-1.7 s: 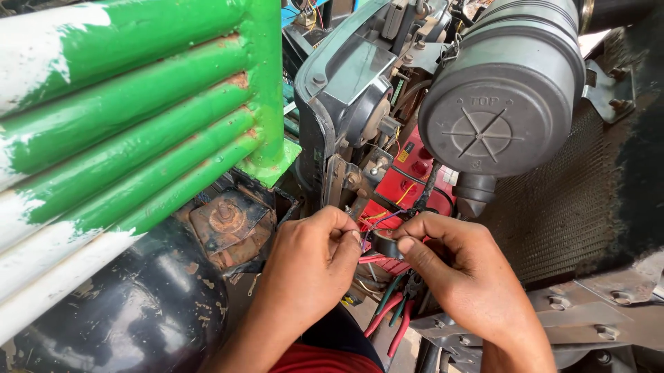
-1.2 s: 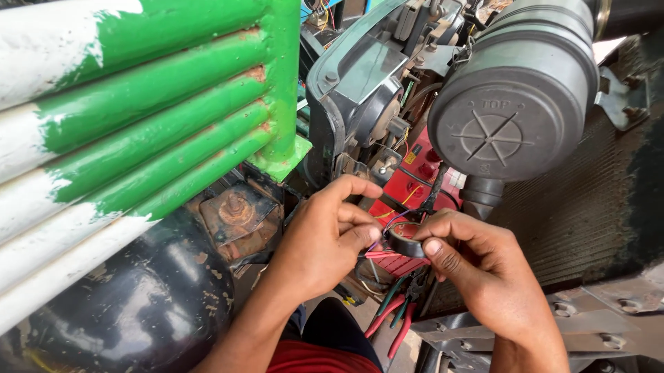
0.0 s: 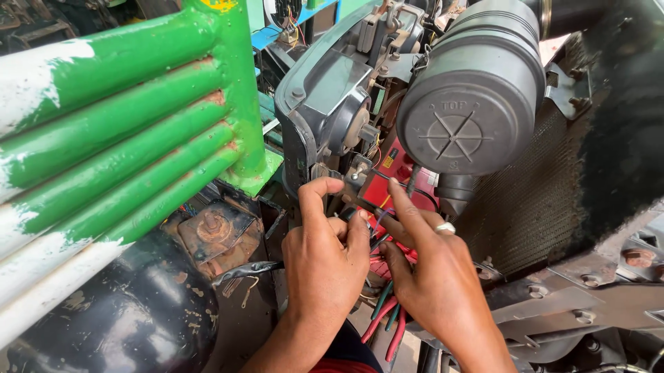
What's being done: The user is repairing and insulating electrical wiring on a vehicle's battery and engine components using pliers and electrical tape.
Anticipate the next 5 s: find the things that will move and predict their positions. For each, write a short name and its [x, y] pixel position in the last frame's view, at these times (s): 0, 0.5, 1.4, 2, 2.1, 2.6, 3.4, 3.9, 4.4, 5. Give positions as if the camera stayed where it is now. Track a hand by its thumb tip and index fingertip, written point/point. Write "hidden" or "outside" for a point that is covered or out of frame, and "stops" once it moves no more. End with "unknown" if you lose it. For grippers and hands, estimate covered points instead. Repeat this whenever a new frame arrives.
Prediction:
black electrical tape roll: [375, 226] [376, 225] [397, 213] [357, 208] [353, 214] [367, 206] [389, 264] [352, 219] [364, 228] [373, 224]
bundle of coloured wires: [376, 228] [366, 229] [383, 239] [382, 242] [381, 237] [378, 225] [379, 232] [364, 249] [381, 225] [378, 216]
left hand: [362, 213]/[335, 184] [371, 245]/[351, 185] [394, 247]/[377, 234] [371, 224]/[353, 256] [367, 218]/[349, 255] [370, 211]/[357, 244] [368, 242]/[363, 246] [356, 247]/[314, 185] [362, 219]/[336, 180] [370, 237]/[363, 216]
right hand: [390, 248]/[397, 183] [386, 228]/[387, 181] [414, 222]/[436, 178] [369, 200]/[385, 167] [388, 212]/[405, 184] [378, 230]/[380, 163] [391, 290]/[403, 253] [375, 239]/[365, 176] [395, 234]/[395, 205] [392, 232]/[380, 194]

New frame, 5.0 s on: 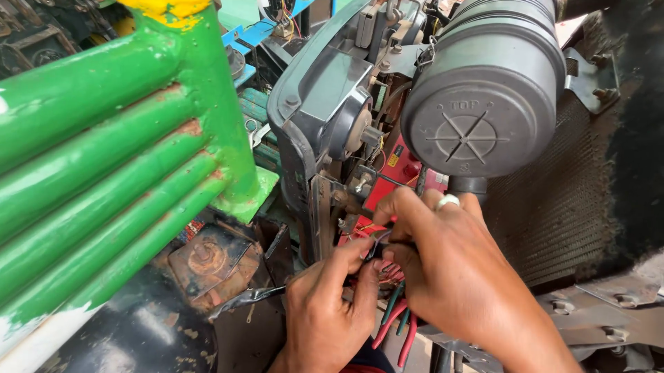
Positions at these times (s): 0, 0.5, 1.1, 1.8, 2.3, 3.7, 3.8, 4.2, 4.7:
black electrical tape roll: [376, 249] [411, 272] [361, 231] [387, 251] [391, 249] [400, 261] [400, 262] [411, 287] hidden
bundle of coloured wires: [382, 238] [396, 251] [384, 241] [393, 240] [386, 246] [394, 243] [402, 244] [397, 246] [392, 263]
left hand: [374, 262]/[365, 239] [382, 275]/[383, 264] [364, 223]/[367, 256] [387, 266]/[371, 254] [377, 257]/[373, 243] [376, 265]/[368, 238] [384, 270]/[386, 253] [399, 255]/[396, 262] [384, 256]/[384, 253]
right hand: [397, 256]/[384, 216] [435, 284]/[442, 262] [395, 260]/[403, 189] [405, 259]/[403, 212] [410, 247]/[418, 219] [401, 257]/[421, 215] [404, 277]/[423, 236] [385, 296]/[403, 258] [395, 263]/[404, 273]

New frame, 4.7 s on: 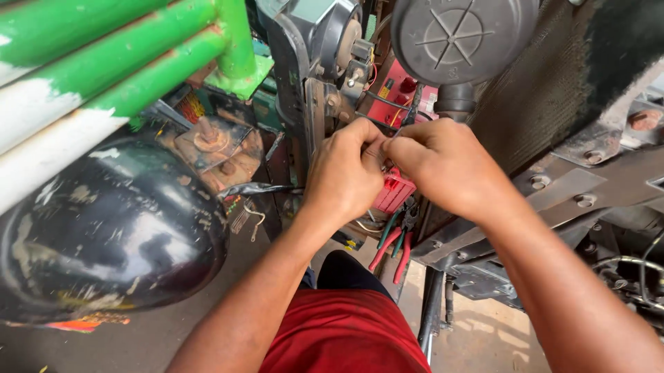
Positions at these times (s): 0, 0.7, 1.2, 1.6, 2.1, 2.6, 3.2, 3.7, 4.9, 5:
black electrical tape roll: hidden hidden [542, 212] [415, 208] hidden hidden hidden [387, 175] [380, 178] [378, 185]
bundle of coloured wires: [388, 147] [373, 131] [400, 126] [384, 118] [388, 140] [391, 130] [372, 128] [380, 114] [380, 121] [378, 123]
left hand: [380, 141]/[380, 142] [354, 134]/[347, 144] [397, 140]/[391, 138] [375, 117]/[369, 130] [361, 108]/[366, 130] [379, 170]/[381, 148] [364, 174]/[362, 143] [368, 148]/[373, 135] [369, 146]/[361, 146] [369, 160]/[362, 160]
right hand: [391, 141]/[399, 158] [507, 159]/[497, 172] [552, 196]/[513, 200] [404, 214]/[391, 207] [390, 163]/[380, 168] [387, 172]/[381, 176] [395, 175]/[382, 170] [400, 176]/[391, 189] [381, 185]/[373, 185] [379, 191]/[368, 185]

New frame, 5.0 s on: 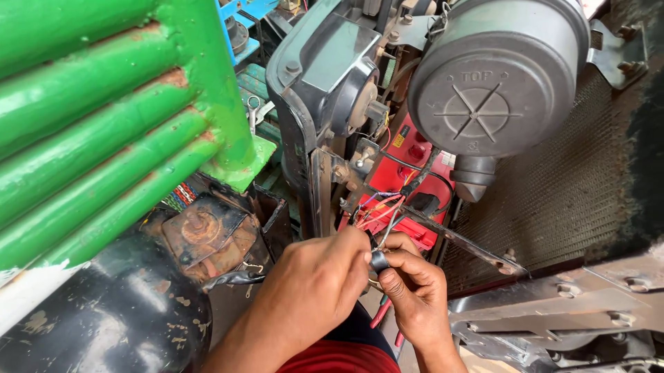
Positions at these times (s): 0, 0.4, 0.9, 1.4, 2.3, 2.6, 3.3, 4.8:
black electrical tape roll: [379, 263] [379, 260] [377, 261] [379, 263] [372, 246] [370, 232] [372, 259] [363, 234]
bundle of coloured wires: [378, 212] [377, 214] [375, 214] [373, 222] [363, 215] [359, 215] [373, 222] [350, 214]
left hand: [366, 255]/[358, 254] [362, 254]/[365, 237] [356, 261]/[363, 250] [366, 256]/[358, 257] [341, 244]/[338, 219] [341, 233]/[336, 222] [370, 241]/[358, 230] [347, 253]/[336, 223]
right hand: [378, 272]/[368, 262] [378, 270]/[368, 255] [377, 274]/[366, 259] [383, 275]/[377, 262] [400, 246]/[380, 244] [388, 225]/[373, 239] [365, 264]/[369, 248] [387, 228]/[370, 237]

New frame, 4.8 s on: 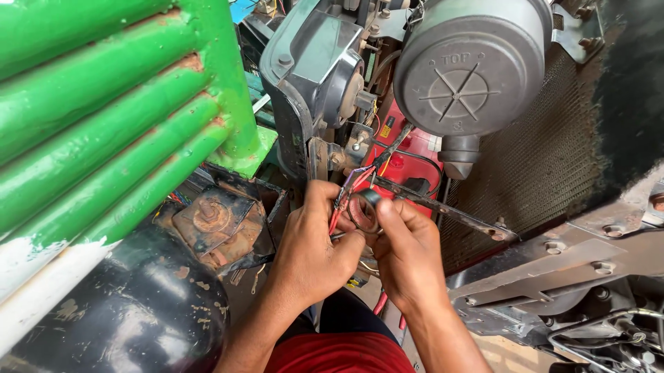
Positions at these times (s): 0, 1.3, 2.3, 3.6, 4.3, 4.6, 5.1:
black electrical tape roll: [365, 210] [379, 232] [364, 225] [392, 232] [356, 211] [366, 227] [381, 226]
bundle of coloured wires: [353, 190] [370, 200] [366, 188] [361, 195] [352, 186] [355, 188] [362, 189]
left hand: [353, 226]/[341, 199] [359, 230]/[358, 209] [364, 201]/[362, 208] [364, 217]/[357, 210] [351, 201]/[341, 191] [353, 205]/[347, 193] [353, 214]/[353, 199]
right hand: [387, 203]/[371, 213] [399, 230]/[419, 193] [365, 236]/[362, 235] [415, 243]/[411, 218] [403, 197]/[402, 191] [374, 232]/[369, 228] [403, 236]/[394, 216]

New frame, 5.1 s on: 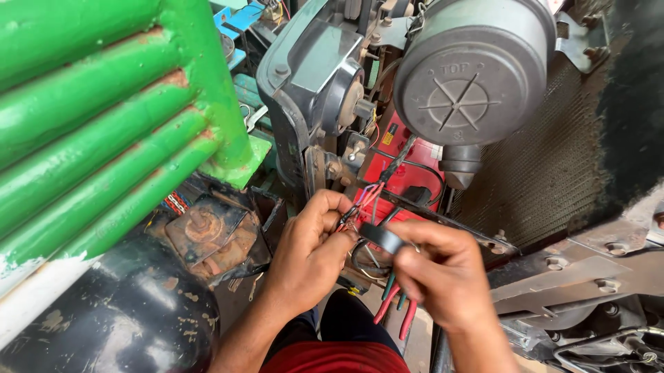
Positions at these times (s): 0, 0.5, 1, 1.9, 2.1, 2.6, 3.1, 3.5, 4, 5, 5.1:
black electrical tape roll: [380, 243] [373, 241] [367, 239] hidden hidden [394, 248] [383, 251] hidden hidden hidden hidden
bundle of coloured wires: [361, 205] [353, 198] [369, 208] [365, 206] [368, 209] [369, 214] [368, 208] [368, 206] [390, 218] [384, 217] [384, 224]
left hand: [351, 232]/[351, 215] [344, 227]/[346, 206] [358, 237]/[365, 218] [356, 236]/[364, 209] [356, 237]/[368, 214] [375, 236]/[364, 236] [361, 227]/[353, 226] [365, 217]/[355, 217] [385, 249]/[369, 225] [373, 242]/[370, 218] [373, 248]/[372, 228]
right hand: [402, 254]/[393, 233] [356, 212]/[351, 190] [379, 247]/[375, 246] [369, 221]/[380, 227] [367, 219]/[376, 221] [388, 256]/[402, 243] [377, 255]/[366, 234] [381, 255]/[373, 261] [409, 289]/[403, 280] [398, 261]/[393, 259] [397, 257]/[393, 240]

